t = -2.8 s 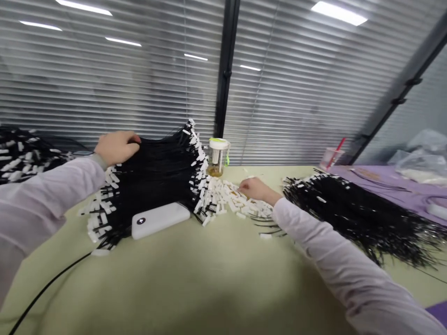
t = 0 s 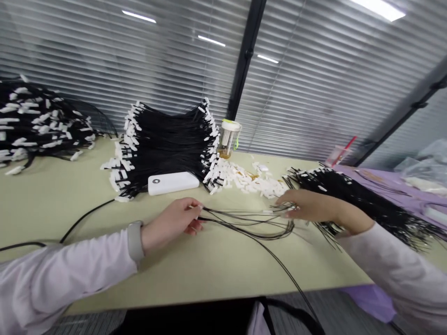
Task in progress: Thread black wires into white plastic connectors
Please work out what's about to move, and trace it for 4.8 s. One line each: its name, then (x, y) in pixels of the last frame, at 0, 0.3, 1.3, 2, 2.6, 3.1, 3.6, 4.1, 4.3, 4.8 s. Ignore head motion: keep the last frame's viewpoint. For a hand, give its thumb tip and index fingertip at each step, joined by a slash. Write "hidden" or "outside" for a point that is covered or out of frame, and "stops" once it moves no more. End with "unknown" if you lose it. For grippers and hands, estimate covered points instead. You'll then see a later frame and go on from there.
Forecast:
bundle of thin black wires: (248, 223) (250, 228) (228, 232) (224, 231) (226, 232) (226, 233) (229, 230) (225, 232) (238, 230) (243, 225)
small white plastic connector: hidden hidden (208, 205) (212, 209) (211, 211) (210, 220) (208, 213) (208, 211) (207, 208) (205, 206)
left hand: (207, 208)/(204, 213) (212, 212)/(208, 221) (212, 218)/(212, 225) (213, 224)/(212, 228) (213, 224)/(212, 227) (211, 226)/(210, 230) (211, 219)/(203, 227) (212, 216)/(205, 227) (210, 215)/(206, 225) (208, 214)/(207, 220)
right hand: (282, 216)/(277, 211) (247, 187)/(246, 187) (213, 209)/(213, 211) (216, 208)/(207, 201) (214, 208)/(214, 208) (213, 213)/(209, 210) (215, 214)/(214, 222) (221, 221)/(222, 227) (241, 198)/(240, 201) (260, 171)/(256, 161)

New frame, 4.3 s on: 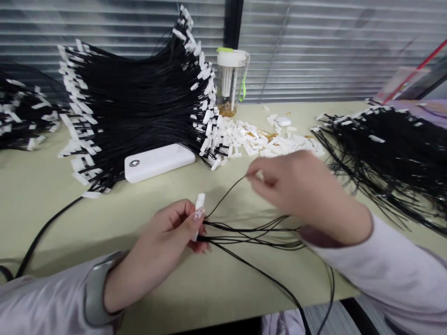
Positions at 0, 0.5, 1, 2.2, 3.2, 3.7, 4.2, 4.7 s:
bundle of thin black wires: (255, 233) (264, 232) (243, 235) (238, 251) (228, 235) (223, 237) (227, 234) (250, 232)
small white plastic connector: (200, 202) (197, 199) (194, 198) (194, 209) (194, 201) (197, 203) stops
left hand: (207, 213)/(203, 228) (203, 211)/(203, 220) (201, 208)/(199, 217) (204, 217)/(206, 231) (203, 210)/(202, 223) (205, 212)/(201, 228) stops
right hand: (256, 178)/(255, 182) (292, 125)/(283, 106) (234, 185)/(231, 192) (219, 200)/(212, 204) (223, 224)/(227, 226) (218, 228)/(232, 232) (237, 214)/(243, 222) (356, 96)/(348, 56)

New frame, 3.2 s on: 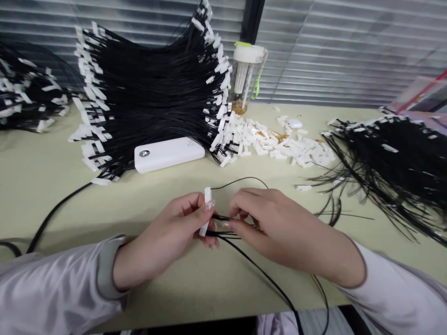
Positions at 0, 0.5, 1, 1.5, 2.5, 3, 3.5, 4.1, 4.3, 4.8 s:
bundle of thin black wires: (241, 233) (236, 234) (239, 231) (268, 231) (251, 245) (257, 226) (246, 215) (242, 216) (242, 219) (249, 223)
small white plastic connector: (208, 195) (210, 198) (210, 197) (211, 198) (213, 205) (200, 194) (200, 193) (204, 194) stops
left hand: (217, 205)/(215, 218) (218, 208)/(214, 223) (220, 207)/(216, 222) (220, 208)/(214, 223) (222, 216)/(218, 232) (212, 204)/(209, 216) (213, 201)/(211, 213) (216, 205)/(214, 217) stops
right hand: (235, 221)/(239, 224) (230, 225)/(243, 230) (249, 212)/(255, 221) (396, 99)/(392, 56) (232, 197)/(237, 212) (252, 177)/(261, 178) (251, 215)/(264, 231) (238, 216)/(243, 227) (238, 213)/(241, 225) (259, 201)/(270, 213)

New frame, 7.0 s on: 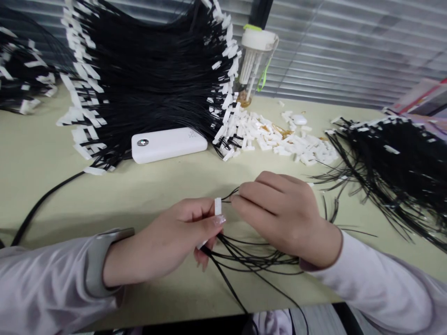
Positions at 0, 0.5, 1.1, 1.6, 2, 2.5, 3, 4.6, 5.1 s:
bundle of thin black wires: (257, 255) (258, 236) (245, 223) (257, 219) (270, 225) (260, 240) (257, 245) (251, 212) (253, 215)
small white plastic connector: (218, 206) (213, 196) (211, 193) (211, 193) (213, 193) (215, 198) (218, 202) (191, 179) (199, 186)
left hand: (229, 216)/(222, 232) (225, 207)/(222, 222) (223, 203)/(221, 221) (223, 203)/(221, 219) (222, 202)/(222, 218) (227, 209)/(225, 224) (229, 212)/(225, 229) (208, 188)/(205, 197) (214, 196)/(213, 211)
right hand: (245, 204)/(240, 209) (259, 202)/(258, 204) (254, 224)/(258, 234) (279, 200)/(284, 209) unknown

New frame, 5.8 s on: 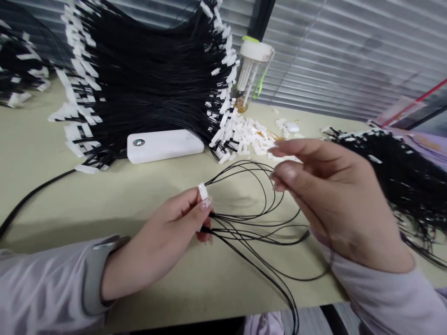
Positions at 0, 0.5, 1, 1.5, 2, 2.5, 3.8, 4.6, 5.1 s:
bundle of thin black wires: (258, 223) (252, 237) (247, 247) (244, 248) (243, 264) (237, 262) (241, 265) (241, 269) (238, 277)
small white plastic connector: (203, 191) (207, 195) (209, 198) (209, 198) (211, 204) (208, 201) (211, 204) (213, 207) (213, 216)
left hand: (212, 201)/(218, 213) (216, 204)/(220, 219) (217, 207)/(219, 227) (216, 208)/(217, 229) (221, 217)/(218, 236) (216, 210)/(212, 228) (218, 213)/(214, 235) (222, 218)/(212, 241) (222, 229)/(213, 254)
right hand: (280, 170)/(279, 149) (238, 197)/(227, 197) (242, 201)/(235, 193) (243, 204)/(233, 207) (233, 219)/(231, 225) (230, 228)/(233, 233) (235, 211)/(231, 213) (238, 208)/(230, 213) (230, 218)/(224, 217)

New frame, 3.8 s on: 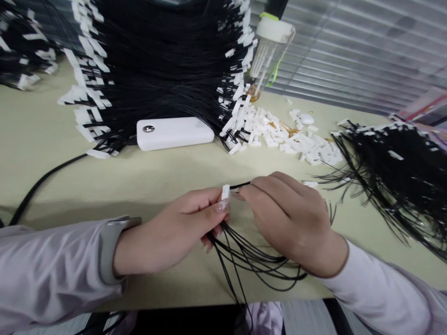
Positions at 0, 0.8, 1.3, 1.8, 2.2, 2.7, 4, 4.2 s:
bundle of thin black wires: (257, 255) (257, 260) (256, 267) (257, 266) (260, 265) (261, 261) (272, 217) (277, 222)
small white plastic connector: (226, 193) (227, 196) (229, 205) (228, 205) (227, 204) (226, 199) (216, 179) (220, 183)
left hand: (233, 202)/(229, 224) (237, 208)/(226, 230) (238, 218)/(228, 243) (239, 217)/(228, 242) (237, 215)/(228, 242) (234, 209)/(227, 234) (224, 189)/(222, 208) (228, 193)/(225, 211)
right hand: (250, 201)/(245, 203) (253, 198)/(244, 203) (245, 208)/(239, 206) (246, 211)/(242, 217) (243, 212)/(249, 218) (248, 209)/(238, 210) unknown

